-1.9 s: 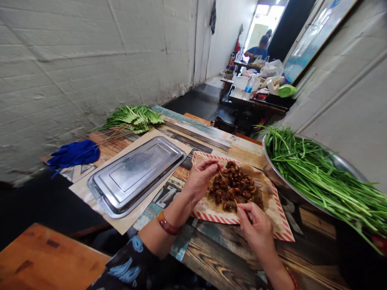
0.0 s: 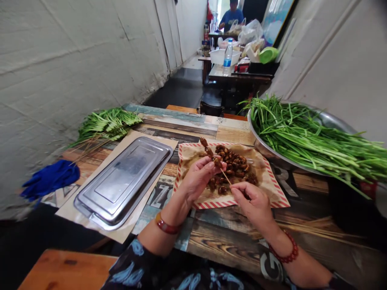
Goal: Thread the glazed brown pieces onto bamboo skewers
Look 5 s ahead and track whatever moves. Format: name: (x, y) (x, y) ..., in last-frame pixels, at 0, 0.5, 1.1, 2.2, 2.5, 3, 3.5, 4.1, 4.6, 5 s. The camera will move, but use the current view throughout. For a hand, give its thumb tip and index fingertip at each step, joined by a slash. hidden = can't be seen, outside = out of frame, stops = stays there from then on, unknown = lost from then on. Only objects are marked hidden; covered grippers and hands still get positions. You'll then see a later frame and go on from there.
bamboo skewer loaded with glazed brown pieces: (219, 166) (221, 169) (217, 170) (210, 173) (213, 175) (215, 172) (224, 166) (203, 177) (192, 181) (188, 185)
left hand: (216, 164)/(220, 159) (219, 166)/(224, 164) (206, 156)/(210, 156) (193, 151)/(196, 150) (193, 152)/(196, 151) (196, 151)/(202, 148) (173, 146)/(179, 143) (155, 144)/(164, 141) (157, 144)/(166, 141) (161, 143)/(169, 140)
right hand: (233, 189)/(231, 191) (236, 189)/(233, 194) (234, 192)/(231, 196) (231, 192)/(228, 198) (231, 192)/(229, 197) (233, 193)/(231, 196) (237, 189)/(236, 190) (220, 189)/(215, 186) (205, 201)/(199, 200) (190, 196)/(187, 194)

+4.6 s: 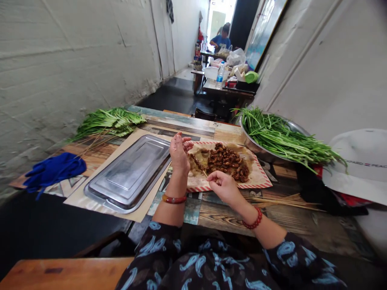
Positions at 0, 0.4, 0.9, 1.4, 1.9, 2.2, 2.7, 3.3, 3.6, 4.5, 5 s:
left hand: (178, 134)/(181, 134) (181, 133)/(184, 133) (194, 134)/(200, 133) (202, 136)/(204, 134) (199, 135)/(202, 133) (198, 135)/(201, 133) (199, 136)/(201, 133) (200, 136)/(205, 134) (205, 137)/(208, 135) (196, 135)/(201, 133) (199, 138)/(197, 135)
right hand: (211, 182)/(207, 182) (199, 180)/(196, 179) (265, 189)/(260, 189) (255, 192)/(254, 197) (254, 192)/(253, 195) (253, 189)/(251, 193) (255, 180)/(253, 183) (260, 167)/(258, 169) (248, 184)/(246, 186) (267, 194)/(264, 193) (265, 193)/(262, 196)

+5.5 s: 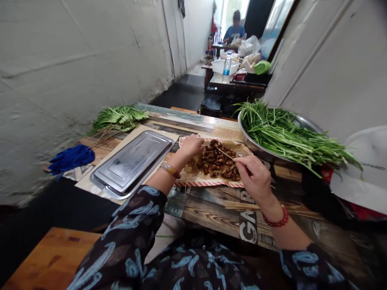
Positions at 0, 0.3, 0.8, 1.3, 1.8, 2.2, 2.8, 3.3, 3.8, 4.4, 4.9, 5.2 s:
thin bamboo skewer: (233, 160) (236, 160) (246, 158) (238, 162) (240, 164) (242, 165) (239, 162) (236, 156) (237, 159) stops
glazed golden-brown piece: hidden hidden (224, 145) (221, 153) (224, 154) (227, 159) (216, 152) (219, 145) (224, 148) stops
left hand: (202, 147)/(202, 144) (202, 147)/(203, 146) (224, 149)/(225, 144) (225, 157)/(223, 151) (228, 157)/(224, 154) (232, 165)/(228, 158) (215, 150)/(215, 145) (218, 146)/(217, 142) (224, 149)/(222, 145) (223, 152)/(220, 147) stops
right hand: (239, 164)/(233, 161) (241, 163)/(236, 161) (251, 165)/(246, 158) (244, 168)/(237, 161) (244, 168)/(237, 163) (246, 168)/(239, 163) (245, 168)/(239, 161) (245, 169)/(241, 156) (244, 170)/(236, 159) stops

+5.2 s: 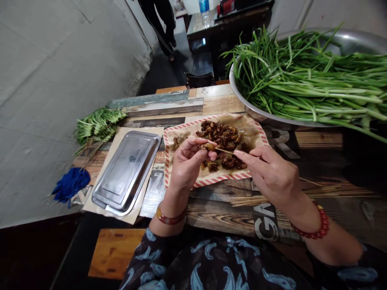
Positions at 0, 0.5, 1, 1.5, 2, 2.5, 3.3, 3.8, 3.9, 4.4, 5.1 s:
thin bamboo skewer: (234, 153) (233, 156) (235, 155) (225, 161) (222, 163) (224, 164) (227, 164) (224, 164) (225, 165) (231, 153) (230, 157)
glazed golden-brown piece: (208, 147) (212, 151) (214, 146) (206, 151) (205, 151) (210, 151) (208, 151) (211, 154) (212, 154) (227, 150) (229, 155)
left hand: (209, 152)/(205, 144) (212, 154)/(210, 147) (209, 154)/(209, 138) (205, 154)/(209, 142) (206, 153)/(205, 145) (213, 153)/(210, 147) (211, 153)/(208, 145) (208, 152)/(212, 143) (209, 152)/(213, 143) (193, 145)/(197, 134) (204, 157)/(204, 157)
right hand: (250, 160)/(235, 153) (251, 162)/(233, 154) (246, 163)/(235, 153) (238, 166)/(226, 161) (235, 168)/(224, 164) (235, 167)/(225, 164) (235, 166)/(227, 162) (235, 168)/(229, 167) (235, 168)/(228, 167) (241, 162)/(235, 160) (242, 172)/(240, 164)

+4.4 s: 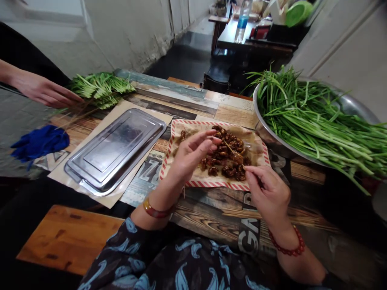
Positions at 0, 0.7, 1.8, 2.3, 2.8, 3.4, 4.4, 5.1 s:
glazed dark brown piece: hidden hidden (212, 142) (202, 136) (208, 135) (211, 137) (213, 138) (215, 140)
left hand: (215, 144)/(218, 134) (209, 158)/(207, 159) (213, 147)/(211, 145) (207, 139)/(204, 137) (208, 135)/(205, 135) (210, 139)/(212, 134) (211, 139)/(210, 134) (214, 141)/(211, 133)
right hand: (248, 173)/(243, 170) (246, 183)/(244, 175) (246, 179)/(240, 173) (248, 175)/(240, 171) (247, 171)/(240, 170) (250, 172)/(245, 170) (246, 177)/(237, 170) (247, 176)/(237, 169)

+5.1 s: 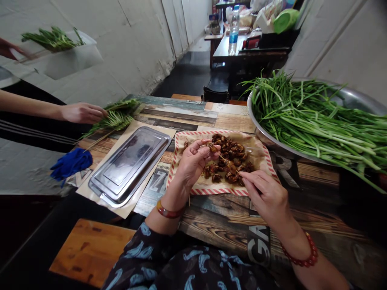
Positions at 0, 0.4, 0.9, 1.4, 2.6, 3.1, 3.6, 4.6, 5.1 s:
glazed dark brown piece: (212, 148) (212, 147) (211, 147) (214, 149) (219, 154) stops
left hand: (211, 149)/(209, 143) (214, 151)/(211, 143) (212, 150)/(210, 142) (215, 152)/(213, 145) (222, 157)/(218, 151) stops

